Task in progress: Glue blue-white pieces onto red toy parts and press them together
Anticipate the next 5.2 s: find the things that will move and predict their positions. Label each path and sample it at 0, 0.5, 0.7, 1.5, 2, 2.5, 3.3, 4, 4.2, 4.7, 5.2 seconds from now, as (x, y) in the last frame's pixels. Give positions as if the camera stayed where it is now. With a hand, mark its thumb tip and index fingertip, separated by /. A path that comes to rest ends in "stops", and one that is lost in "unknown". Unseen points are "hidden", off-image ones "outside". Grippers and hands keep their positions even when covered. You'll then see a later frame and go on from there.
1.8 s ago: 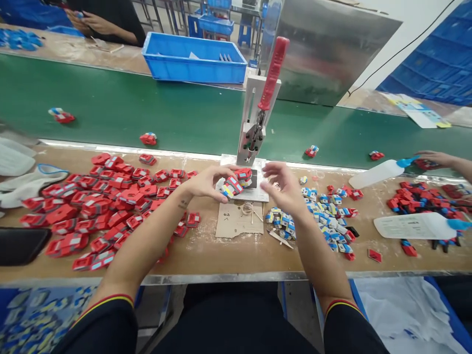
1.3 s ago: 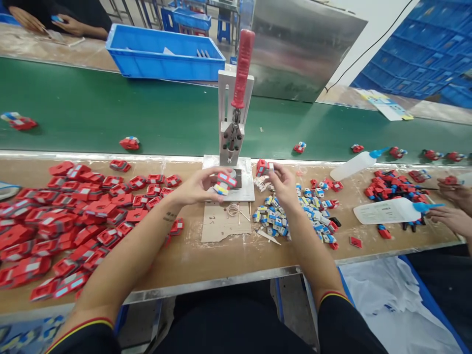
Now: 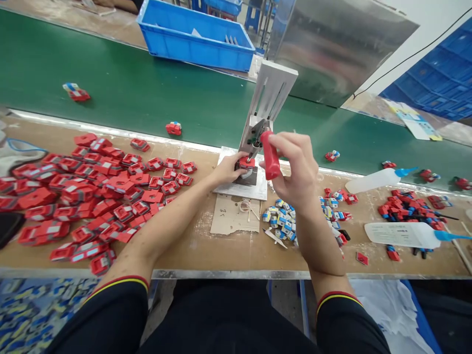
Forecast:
red-handled press lever: (270, 155) (261, 168) (259, 167) (260, 167) (254, 165) stops
red toy part: (189, 167) (189, 167) (189, 167) (189, 167) (189, 167) (189, 167) (192, 161) (233, 196) (238, 205) stops
left hand: (245, 171)/(250, 158) (246, 172)/(251, 157) (246, 171)/(250, 157) (245, 172)/(250, 157) (245, 172)/(251, 157) (246, 171)/(251, 158) (197, 164)/(195, 159) (240, 206)/(234, 191) (246, 215)/(242, 201) stops
right hand: (266, 159)/(260, 140) (264, 179)/(266, 171) (248, 177)/(266, 175) (252, 175)/(271, 175) (240, 176)/(250, 175) (265, 179)/(270, 179) (251, 206)/(249, 207) (263, 200)/(267, 203) (263, 201)/(270, 204) (255, 203)/(260, 206) (257, 203)/(261, 206)

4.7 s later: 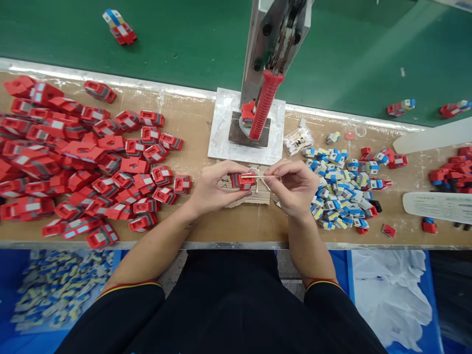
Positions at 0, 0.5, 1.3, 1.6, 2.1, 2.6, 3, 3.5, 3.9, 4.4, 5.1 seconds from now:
red toy part: (243, 180) (241, 180) (235, 172) (233, 171) (239, 176) (239, 176) (238, 176) (236, 176) (234, 175) (229, 167) (230, 182)
thin glue stick: (255, 177) (259, 176) (257, 174) (257, 173) (258, 176) (253, 178) (255, 178) (258, 176) (266, 175) hidden hidden
left hand: (254, 193)/(251, 175) (253, 192)/(248, 175) (245, 180)/(243, 168) (244, 179)/(243, 168) (247, 184)/(249, 173) (247, 184)/(249, 173) (247, 184)/(247, 173) (244, 183)/(246, 171) (244, 182)/(244, 171) (239, 179)/(233, 160) (243, 200)/(239, 168)
right hand: (265, 177)/(272, 179) (267, 175)/(273, 179) (259, 174)/(258, 178) (261, 173)/(262, 178) (264, 175)/(272, 177) (258, 176)/(266, 177) (260, 175)/(268, 176) (263, 173)/(269, 176) (271, 173)/(277, 178) (302, 182)/(305, 175) (292, 187)/(298, 174)

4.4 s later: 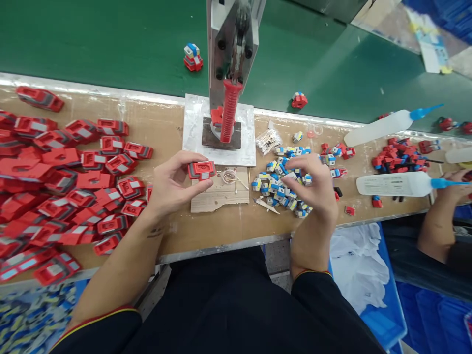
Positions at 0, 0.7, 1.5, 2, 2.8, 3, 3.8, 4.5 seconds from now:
red toy part: (201, 170) (210, 181) (221, 192) (221, 189) (235, 200) (237, 208) (198, 144) (190, 151)
blue-white toy piece: hidden (259, 171) (229, 191) (231, 191) (239, 217) (243, 222) (199, 156) (191, 162)
left hand: (215, 181)/(207, 164) (220, 201)/(214, 170) (227, 193)/(222, 198) (222, 194)/(223, 200) (241, 227)/(230, 192) (244, 231)/(236, 197) (202, 164)/(213, 137) (196, 171)/(217, 144)
right hand: (274, 178)/(275, 171) (260, 182)/(265, 170) (234, 172)/(241, 186) (236, 180)/(238, 193) (273, 195)/(231, 189) (267, 190)/(235, 199) (231, 140)/(219, 144) unknown

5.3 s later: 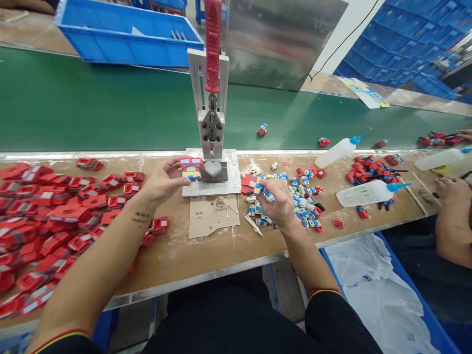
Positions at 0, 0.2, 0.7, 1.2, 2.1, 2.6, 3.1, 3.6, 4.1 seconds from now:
red-handled press lever: (213, 44) (213, 44) (213, 44) (212, 44) (216, 162) (217, 163) (219, 165) (215, 158) (215, 158)
red toy with blue-white piece: (254, 187) (254, 170) (247, 145) (239, 147) stops
red toy part: (190, 163) (186, 154) (201, 156) (209, 161) stops
blue-white toy piece: (192, 175) (190, 166) (204, 165) hidden hidden hidden hidden hidden hidden
left hand: (194, 181)/(192, 161) (192, 170)/(185, 151) (210, 168)/(201, 151) (215, 171)/(212, 156) (215, 169)/(215, 155) (216, 169)/(215, 155) (216, 170)/(215, 156) (209, 170)/(206, 151) (150, 197)/(158, 192)
right hand: (257, 190)/(260, 188) (256, 170)/(257, 162) (249, 143)/(246, 138) (207, 10)/outside (221, 177)/(206, 177) (210, 175)/(228, 166) (206, 179)/(226, 177) (216, 171)/(228, 169) (229, 195)/(233, 196)

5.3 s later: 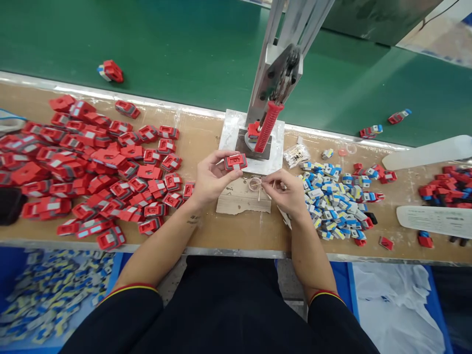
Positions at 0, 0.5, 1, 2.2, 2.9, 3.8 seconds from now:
red toy part: (235, 162) (239, 169) (251, 185) (243, 179) stops
left hand: (244, 173)/(236, 155) (249, 180)/(242, 163) (261, 196)/(260, 181) (251, 185)/(251, 176) stops
right hand: (262, 182)/(261, 185) (273, 176)/(278, 178) (274, 182)/(278, 184) (274, 180)/(276, 184) (266, 181)/(267, 186) (272, 177)/(278, 181)

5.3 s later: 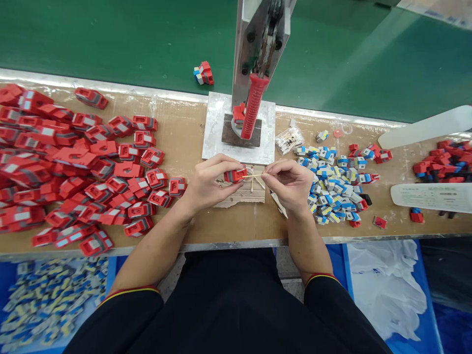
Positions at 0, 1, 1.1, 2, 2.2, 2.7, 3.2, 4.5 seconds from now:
red toy part: (236, 175) (234, 176) (234, 176) (234, 175) (234, 177) (223, 164) (221, 165) (244, 180)
thin glue stick: (254, 176) (253, 176) (252, 176) (269, 173) (254, 176) hidden hidden hidden
blue-white toy piece: hidden hidden hidden hidden hidden hidden (304, 154) (256, 182)
left hand: (245, 181)/(244, 170) (243, 180)/(244, 169) (243, 180)/(244, 169) (245, 184)/(244, 171) (244, 190)/(244, 173) (233, 179)/(227, 159) (235, 178)/(226, 156) (242, 188)/(240, 185)
right hand: (259, 173)/(266, 176) (259, 174)/(263, 179) (259, 175)/(263, 179) (274, 172)/(278, 178) (256, 176)/(254, 182) (315, 171)/(311, 167) (295, 160)/(292, 148) (240, 195)/(244, 175)

